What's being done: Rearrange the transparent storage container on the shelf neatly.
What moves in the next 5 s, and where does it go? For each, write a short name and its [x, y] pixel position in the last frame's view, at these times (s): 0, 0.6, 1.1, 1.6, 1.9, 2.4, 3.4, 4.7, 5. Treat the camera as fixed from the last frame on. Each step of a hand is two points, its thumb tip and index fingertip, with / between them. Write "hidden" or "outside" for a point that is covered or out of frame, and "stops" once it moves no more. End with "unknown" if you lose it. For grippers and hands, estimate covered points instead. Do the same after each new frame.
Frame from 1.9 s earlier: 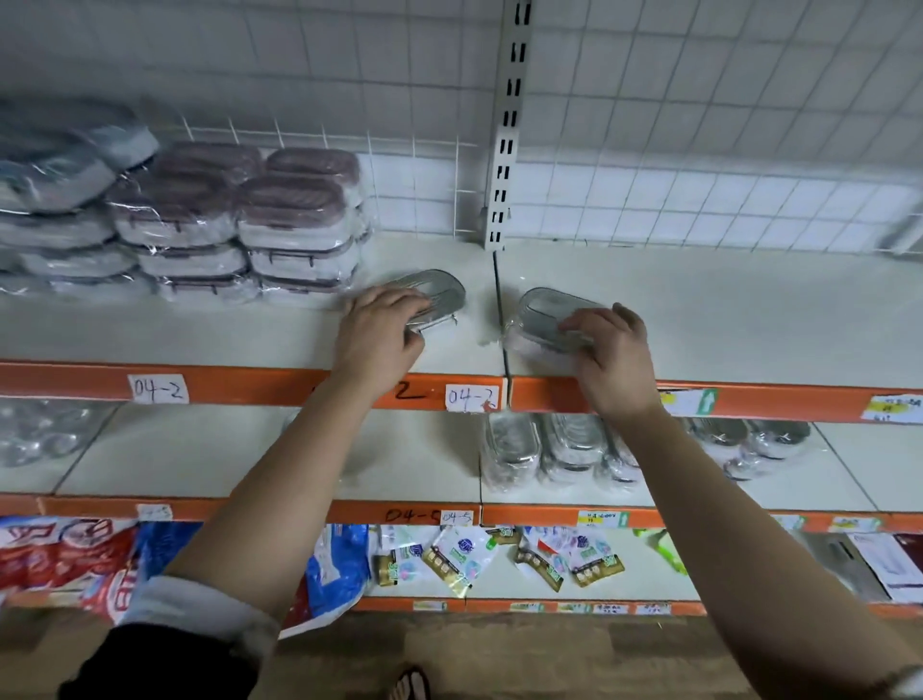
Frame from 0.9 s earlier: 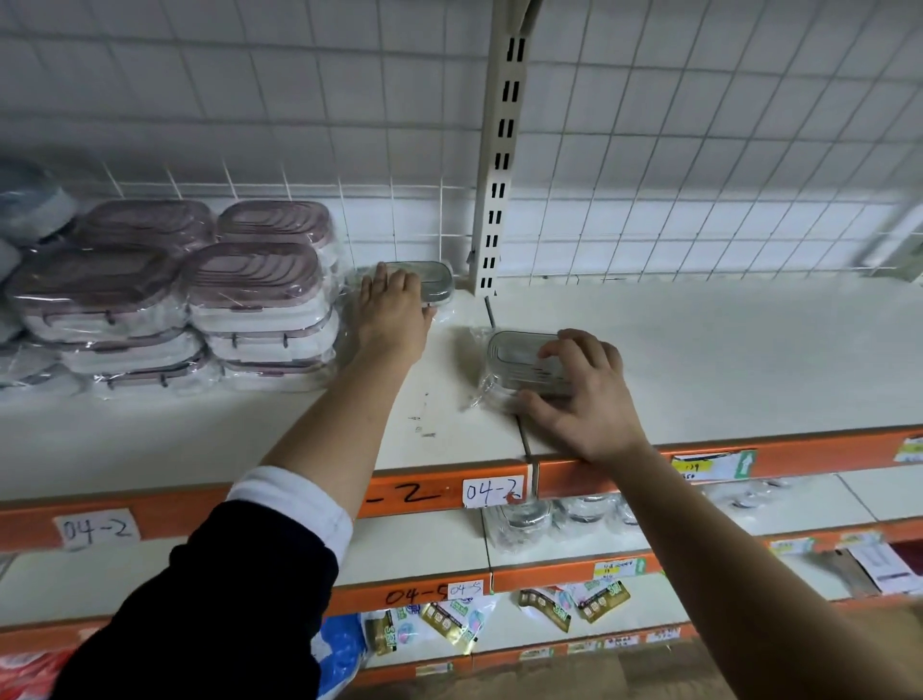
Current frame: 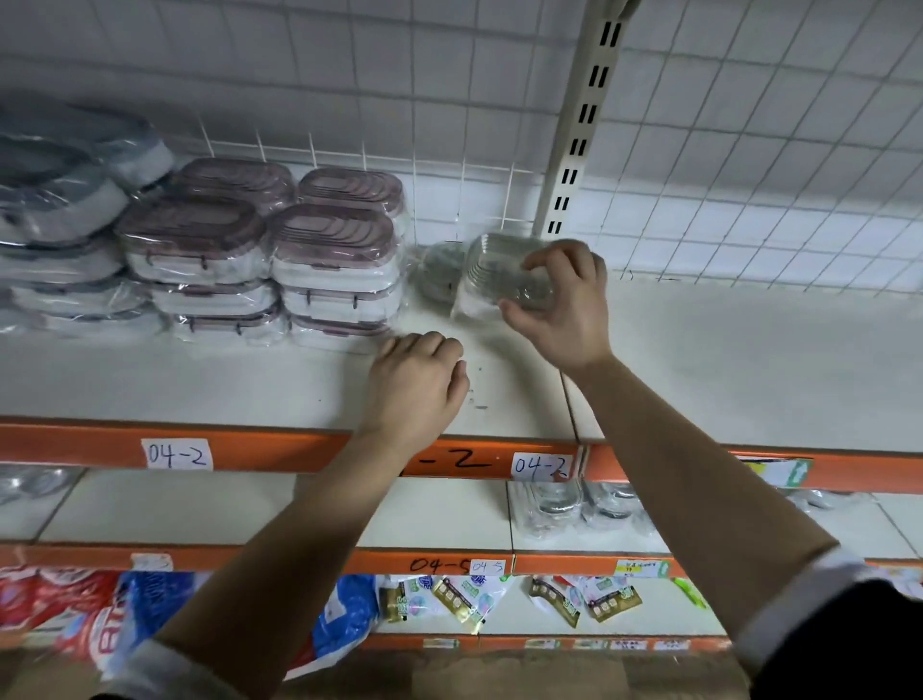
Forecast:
green-lidded clear container: [508, 277] [455, 245] [470, 245] stops
green-lidded clear container: [554, 499] [554, 499] [554, 499] [554, 499] [554, 499] [554, 499] [562, 492] [586, 443] [502, 361]
green-lidded clear container: [611, 499] [611, 499] [611, 499] [611, 499] [611, 499] [611, 499] [622, 482] [781, 452] [662, 380]
left hand: [453, 365]/[448, 364] [450, 366]/[444, 370] [459, 368]/[456, 361] [598, 451]/[592, 434] [708, 565]/[689, 541] [618, 564]/[603, 540] [583, 521]/[558, 488] [633, 497]/[569, 421] [503, 395]/[505, 353]
right hand: [505, 309]/[526, 277] [464, 249]/[467, 230] [528, 294]/[533, 258] [698, 423]/[687, 395] [800, 529]/[791, 511] [687, 560]/[686, 528] [613, 506]/[621, 483] [777, 483]/[766, 435] [682, 415]/[654, 384]

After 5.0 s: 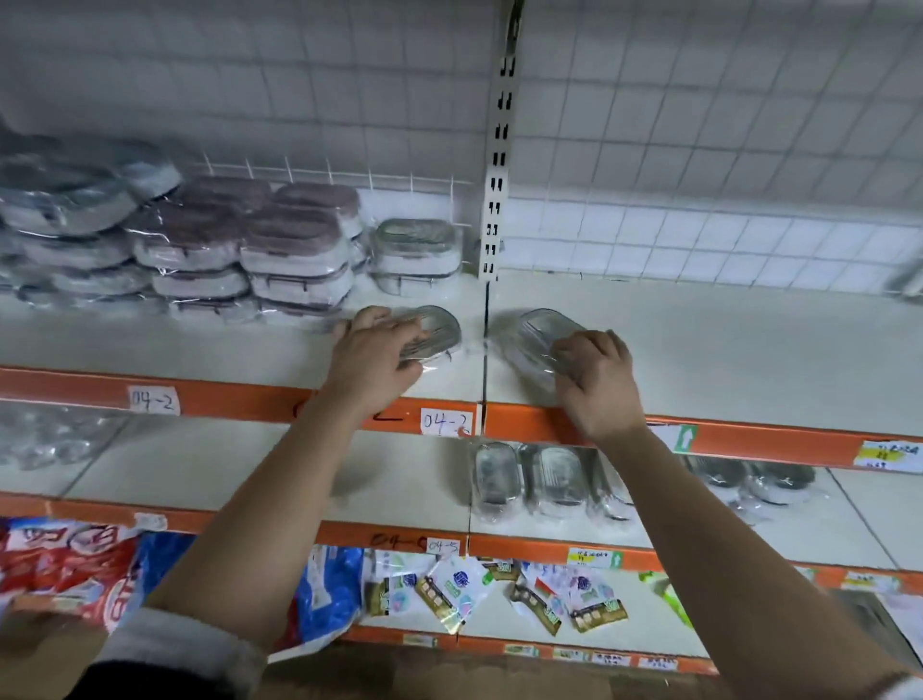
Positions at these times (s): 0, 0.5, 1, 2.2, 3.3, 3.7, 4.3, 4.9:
green-lidded clear container: [424, 336] [417, 303] [410, 306] [401, 320] stops
green-lidded clear container: [545, 346] [507, 329] [501, 322] [391, 274] [409, 279] stops
green-lidded clear container: [498, 476] [498, 476] [498, 476] [498, 476] [498, 476] [498, 476] [498, 468] [509, 494]
green-lidded clear container: [557, 478] [557, 478] [557, 478] [557, 478] [557, 478] [557, 478] [558, 470] [572, 489]
left hand: [418, 362]/[425, 328] [428, 320]/[410, 287] [401, 322]/[401, 306] [385, 333]/[376, 345] [539, 528]/[528, 521] [520, 513]/[513, 486] [525, 491]/[499, 479] [525, 527]/[504, 505]
right hand: [566, 378]/[555, 357] [504, 352]/[528, 333] [499, 341]/[517, 322] [405, 287]/[412, 259] [610, 519]/[606, 495] [554, 521]/[558, 495] [539, 494]/[552, 468] [557, 512]/[568, 496]

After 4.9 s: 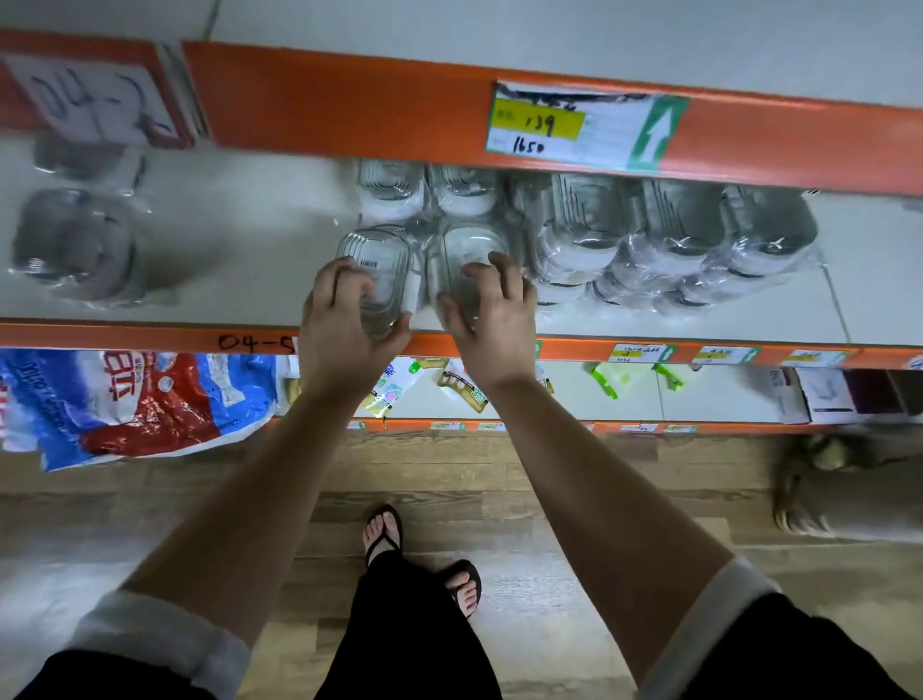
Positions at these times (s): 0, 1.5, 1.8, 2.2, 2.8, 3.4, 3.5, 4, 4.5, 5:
green-lidded clear container: [376, 277] outside outside outside outside outside outside stops
green-lidded clear container: [473, 267] outside outside outside outside outside outside outside outside outside
left hand: [402, 321]/[371, 293] outside outside outside outside outside outside outside outside outside
right hand: [449, 300]/[468, 277] outside outside outside outside outside outside outside outside outside

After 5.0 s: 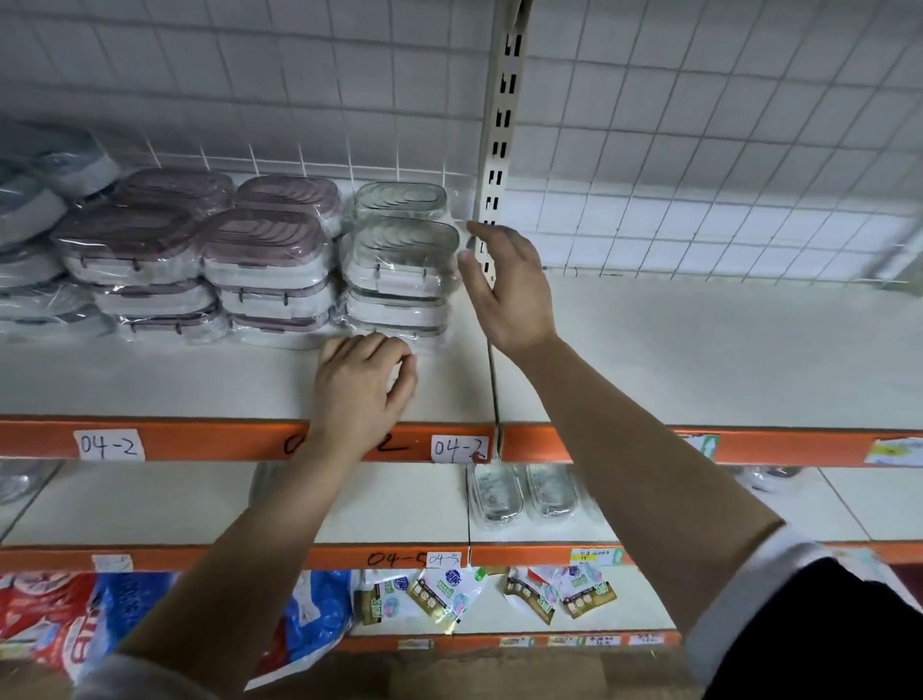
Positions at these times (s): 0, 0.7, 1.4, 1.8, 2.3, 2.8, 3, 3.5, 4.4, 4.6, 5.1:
green-lidded clear container: [496, 492] [496, 492] [496, 492] [499, 485] [485, 493] [507, 533] [530, 554] [566, 573] [499, 383] [508, 369] [525, 329]
green-lidded clear container: [552, 489] [552, 489] [552, 489] [554, 486] [550, 481] [578, 525] [610, 544] [710, 535] [605, 352] [611, 337] [612, 325]
left hand: [404, 357]/[401, 365] [610, 527]/[595, 512] [542, 532]/[530, 510] [530, 507]/[510, 473] [511, 517]/[495, 490] [536, 563]/[510, 532] [561, 594]/[532, 551] [614, 650]/[565, 564] [512, 416]/[500, 364] [520, 399]/[512, 350] [516, 354]/[529, 318]
right hand: [465, 254]/[469, 230] [701, 487]/[688, 476] [591, 540]/[591, 515] [568, 518]/[570, 494] [540, 510]/[543, 487] [574, 561]/[579, 533] [608, 590]/[614, 554] [759, 625]/[736, 548] [615, 386]/[614, 355] [621, 364]/[615, 342] [608, 348]/[631, 332]

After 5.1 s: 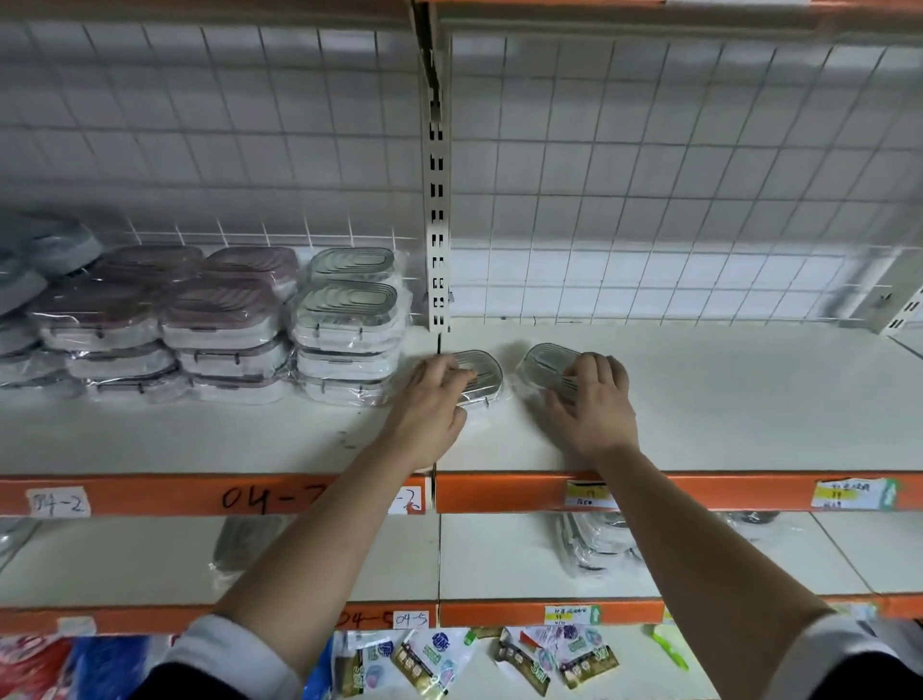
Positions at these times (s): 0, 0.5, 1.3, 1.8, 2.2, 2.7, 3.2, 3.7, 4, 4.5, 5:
green-lidded clear container: [467, 378] [458, 335] [451, 352] stops
green-lidded clear container: [555, 371] [556, 371] [537, 361] [447, 316] [440, 314] [454, 323] stops
green-lidded clear container: [609, 500] [609, 500] [609, 500] [609, 500] [609, 500] [609, 500] [609, 500] [609, 500] [609, 500] [616, 500] [596, 532]
left hand: [456, 402]/[470, 367] [469, 359]/[459, 331] [438, 407]/[432, 409] [448, 407]/[441, 412] [448, 411]/[442, 415] [464, 420]/[460, 418] [642, 580]/[627, 567] [641, 588]/[630, 543] [646, 543]/[627, 502] [638, 532]/[620, 523] [616, 565]/[598, 560]
right hand: [547, 393]/[570, 378] [554, 389]/[564, 376] [546, 381]/[558, 364] [461, 335]/[460, 313] [448, 324]/[450, 307] [529, 371]/[536, 345] [701, 569]/[693, 547] [689, 594]/[687, 567] [678, 559]/[682, 531] [671, 559]/[682, 529] [657, 516]/[669, 508]

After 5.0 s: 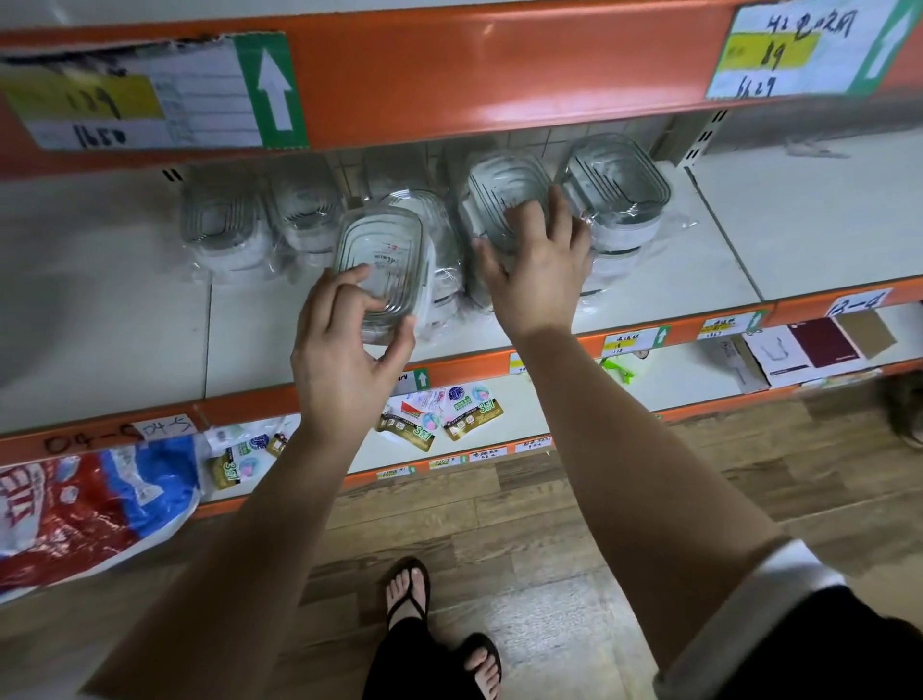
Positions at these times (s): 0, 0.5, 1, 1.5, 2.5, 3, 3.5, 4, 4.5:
green-lidded clear container: [381, 271] [380, 337] [270, 475] hidden outside outside outside hidden hidden
green-lidded clear container: [511, 206] [524, 294] [604, 446] hidden outside outside outside outside outside
left hand: [402, 314]/[375, 311] [399, 384]/[369, 378] [318, 582]/[256, 557] unknown
right hand: [484, 235]/[509, 223] [501, 324]/[529, 310] [551, 465]/[592, 416] [421, 152]/[537, 18] outside outside outside outside outside

